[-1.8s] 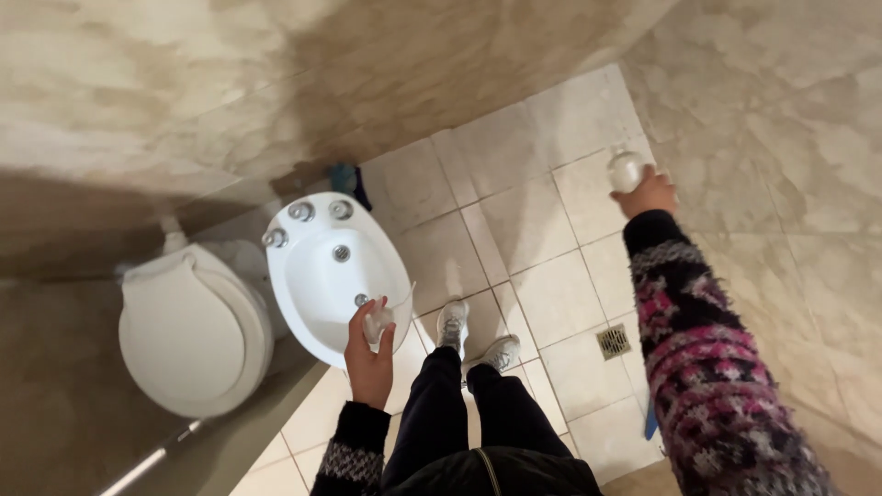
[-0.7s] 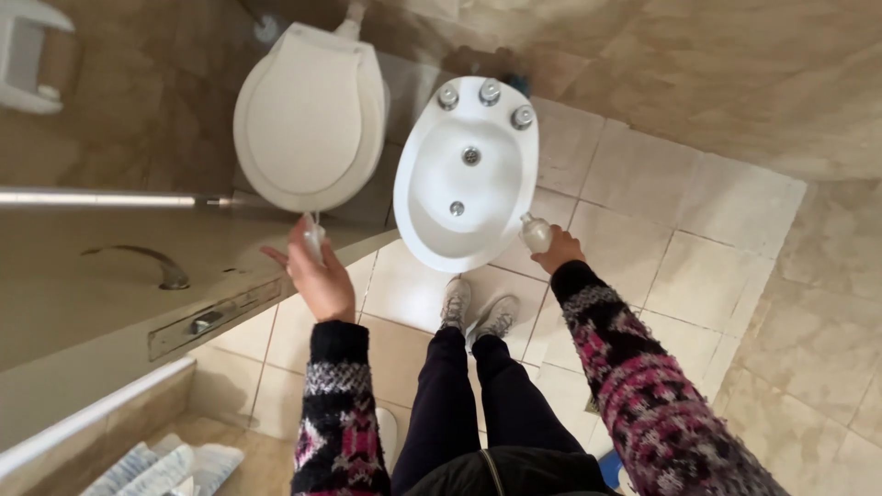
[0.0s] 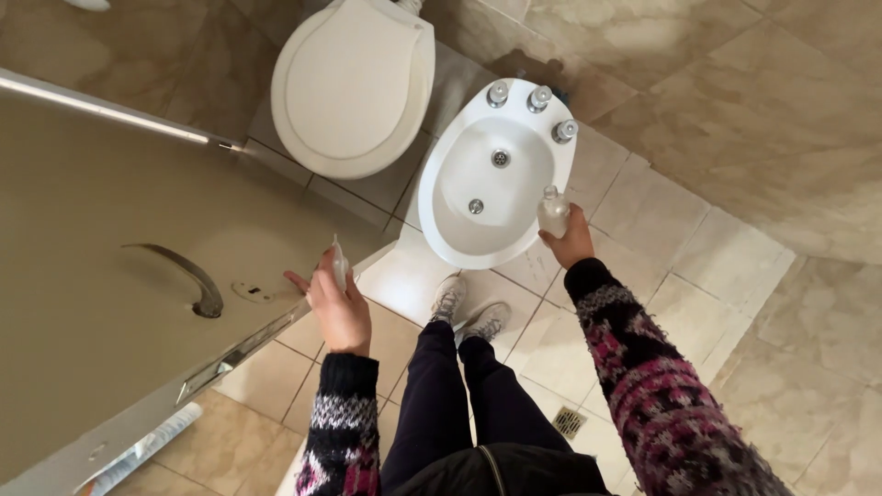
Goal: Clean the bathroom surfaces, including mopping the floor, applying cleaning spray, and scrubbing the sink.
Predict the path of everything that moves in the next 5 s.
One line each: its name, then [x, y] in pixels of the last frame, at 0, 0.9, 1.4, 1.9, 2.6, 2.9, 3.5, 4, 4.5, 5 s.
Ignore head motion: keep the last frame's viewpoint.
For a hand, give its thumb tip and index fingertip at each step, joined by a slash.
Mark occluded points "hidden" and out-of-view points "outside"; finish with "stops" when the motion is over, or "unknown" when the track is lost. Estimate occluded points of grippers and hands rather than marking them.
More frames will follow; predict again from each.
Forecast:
clear plastic spray bottle: [553, 214] [441, 180] [411, 169] [419, 162] [451, 94] [463, 50] [472, 21] [424, 77] [396, 40] [425, 124]
white spray trigger head with tube: [339, 267] [274, 239] [252, 165] [266, 194] [281, 109] [279, 25] [205, 143] [209, 175] [217, 201] [250, 244]
beige bathroom door: [138, 269] [88, 258] [85, 207] stops
white toilet lid and seat: [350, 88] [350, 88] [350, 88] [358, 85] [331, 19] outside outside outside stops
left hand: [348, 273]/[331, 248] [284, 232]/[263, 221] [263, 165]/[251, 153] [271, 192]/[260, 181] [294, 116]/[288, 96] [297, 40]/[285, 9] [221, 141]/[204, 127] [219, 177]/[206, 161] [230, 201]/[216, 186] [264, 245]/[247, 230]
right hand: [539, 233]/[566, 202] [431, 200]/[444, 163] [405, 186]/[417, 153] [412, 173]/[422, 147] [448, 114]/[453, 77] [456, 68]/[462, 34] [454, 41]/[483, 5] [412, 94]/[440, 70] [386, 62]/[415, 31] [419, 141]/[440, 118]

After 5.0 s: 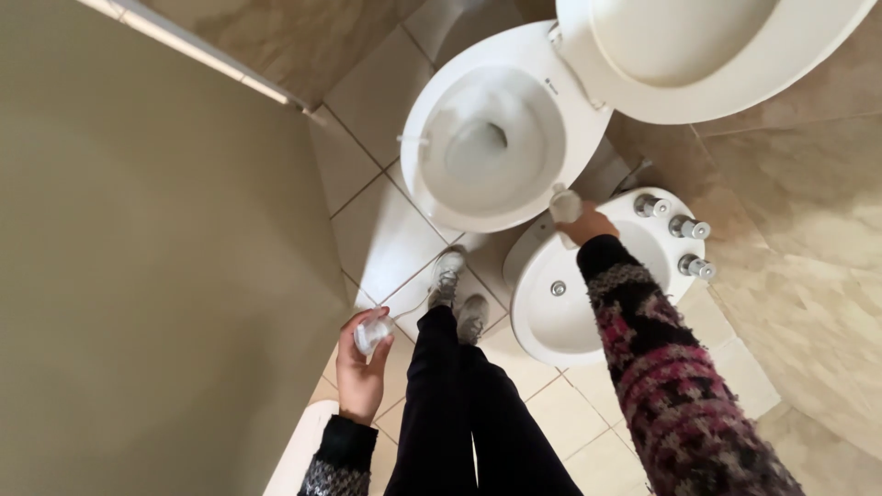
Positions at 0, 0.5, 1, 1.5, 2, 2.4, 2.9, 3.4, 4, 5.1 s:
clear plastic spray bottle: [565, 207] [506, 176] [582, 189] [623, 279] [668, 357] [714, 426] [827, 458] [869, 461] [854, 458] [847, 383]
white spray trigger head with tube: [372, 332] [366, 375] [383, 298] [508, 328] [647, 348] [737, 381] [831, 404] outside outside [818, 358]
left hand: [389, 338]/[372, 312] [386, 378]/[366, 354] [409, 305]/[371, 276] [538, 345]/[509, 287] [674, 372]/[662, 314] [754, 419]/[763, 356] [833, 430]/[832, 397] outside outside outside
right hand: [553, 226]/[581, 205] [498, 201]/[526, 165] [555, 210]/[598, 173] [604, 297]/[657, 263] [640, 376]/[710, 350] [683, 434]/[747, 400] [795, 465]/[861, 445] outside/[853, 420] [876, 491]/[843, 417] [834, 379]/[767, 349]

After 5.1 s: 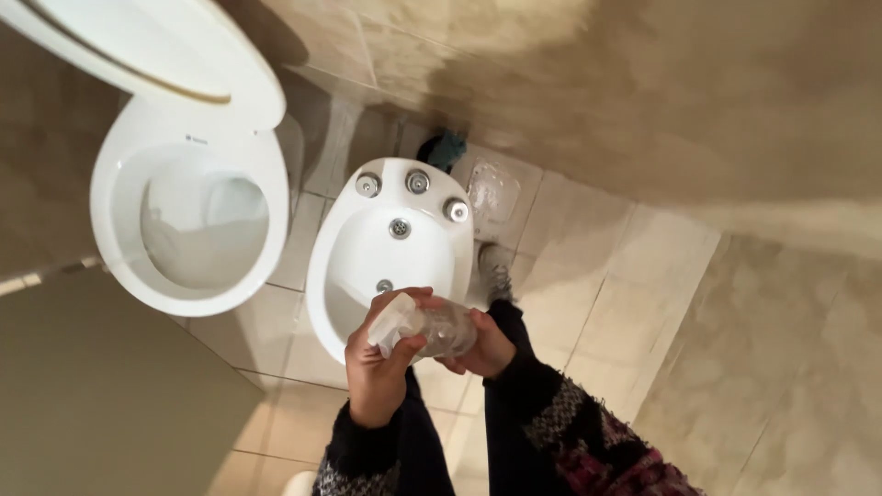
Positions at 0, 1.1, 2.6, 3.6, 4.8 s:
clear plastic spray bottle: [444, 328] [411, 254] [413, 309] outside outside
white spray trigger head with tube: [395, 322] [412, 281] hidden outside outside
grey-teal and dark rags: [442, 150] [441, 153] [439, 151] [385, 292] outside
left hand: [420, 333]/[420, 296] [431, 270]/[412, 264] [408, 331]/[405, 336] outside outside
right hand: [480, 310]/[423, 308] [454, 159]/[463, 144] [458, 169]/[455, 156] [398, 337]/[372, 330] outside

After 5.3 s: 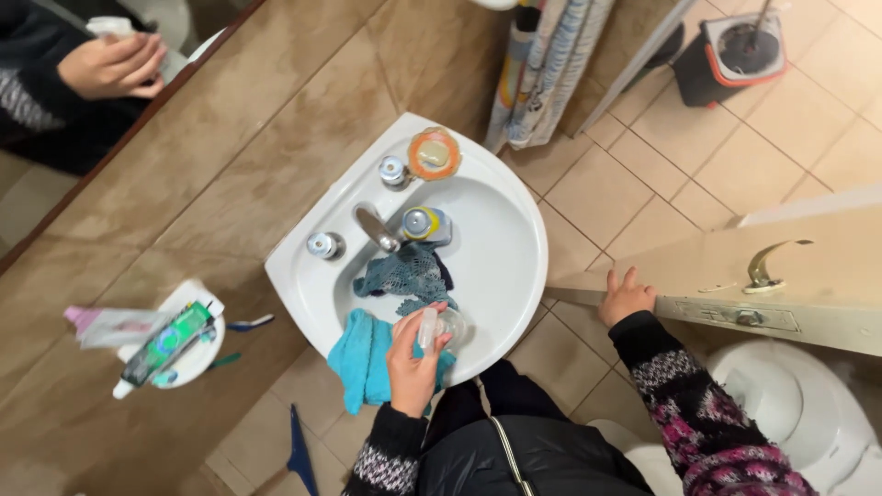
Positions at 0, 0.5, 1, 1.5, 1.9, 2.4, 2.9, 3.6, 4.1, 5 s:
clear plastic spray bottle: [446, 329] [506, 302] [708, 108] outside outside outside outside outside outside outside
white spray trigger head with tube: [429, 328] [488, 296] [692, 80] outside outside outside outside outside outside outside
beige bathroom door: [744, 282] [831, 319] outside stops
left hand: [449, 334]/[438, 310] [499, 311]/[495, 286] [677, 117]/[671, 92] outside outside outside [704, 87]/[678, 88] [711, 98]/[688, 97] [800, 5]/[777, 1] outside
right hand: [601, 304]/[614, 267] [580, 330]/[593, 297] [640, 170]/[653, 112] [858, 37]/[850, 13] outside outside [653, 6]/[651, 3] outside [750, 39]/[730, 26] [839, 5]/[825, 7]

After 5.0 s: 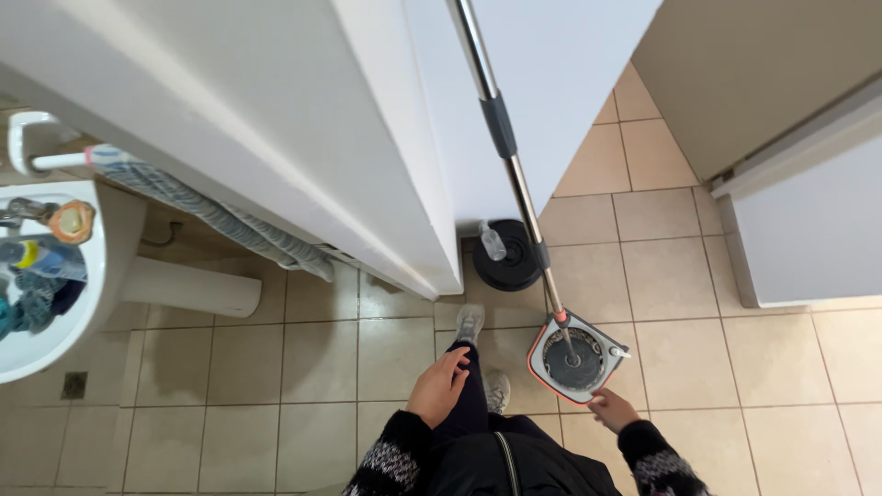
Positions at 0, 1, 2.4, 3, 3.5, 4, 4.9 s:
blue detergent bottle with yellow band: [41, 258] [41, 258] [53, 257] outside outside outside outside
small translucent bottle cap: [10, 254] [10, 254] [28, 247] outside outside outside outside
left hand: [465, 374]/[467, 349] [93, 382]/[149, 340] outside outside outside outside outside
right hand: [586, 403]/[587, 393] [185, 339]/[207, 376] [78, 269]/[98, 221] outside outside outside outside

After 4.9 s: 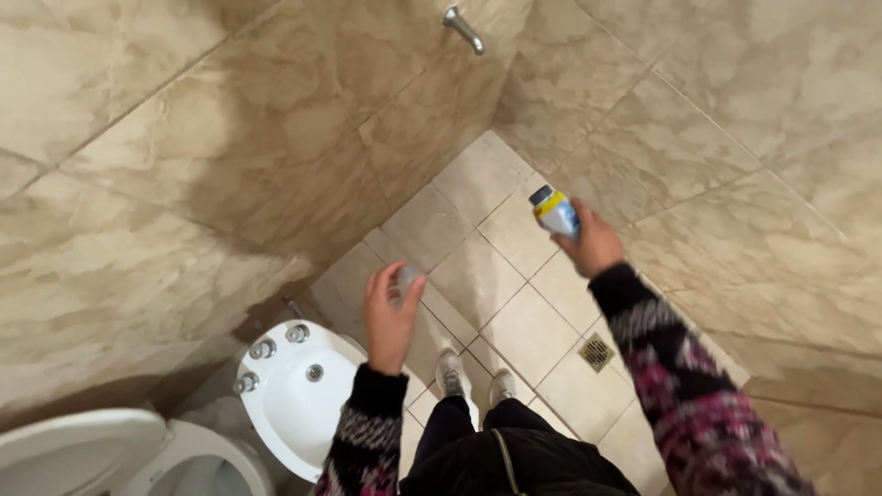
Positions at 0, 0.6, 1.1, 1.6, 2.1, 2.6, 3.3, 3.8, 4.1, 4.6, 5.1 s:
blue detergent bottle with yellow band: [557, 215] [583, 142] [750, 244] [833, 406] outside [628, 348] [298, 433] outside outside outside outside
small translucent bottle cap: [405, 281] [364, 335] [458, 328] [601, 370] [595, 406] outside outside outside outside outside outside
left hand: [423, 280]/[406, 266] [382, 345]/[371, 337] [445, 339]/[430, 324] [528, 375]/[512, 353] [516, 400]/[500, 378] outside/[368, 487] outside outside outside outside outside
right hand: [553, 237]/[574, 198] [580, 163]/[597, 126] [738, 244]/[786, 234] [817, 413]/[859, 407] outside [625, 359]/[646, 322] [331, 388]/[305, 385] [247, 432]/[221, 407] outside outside outside

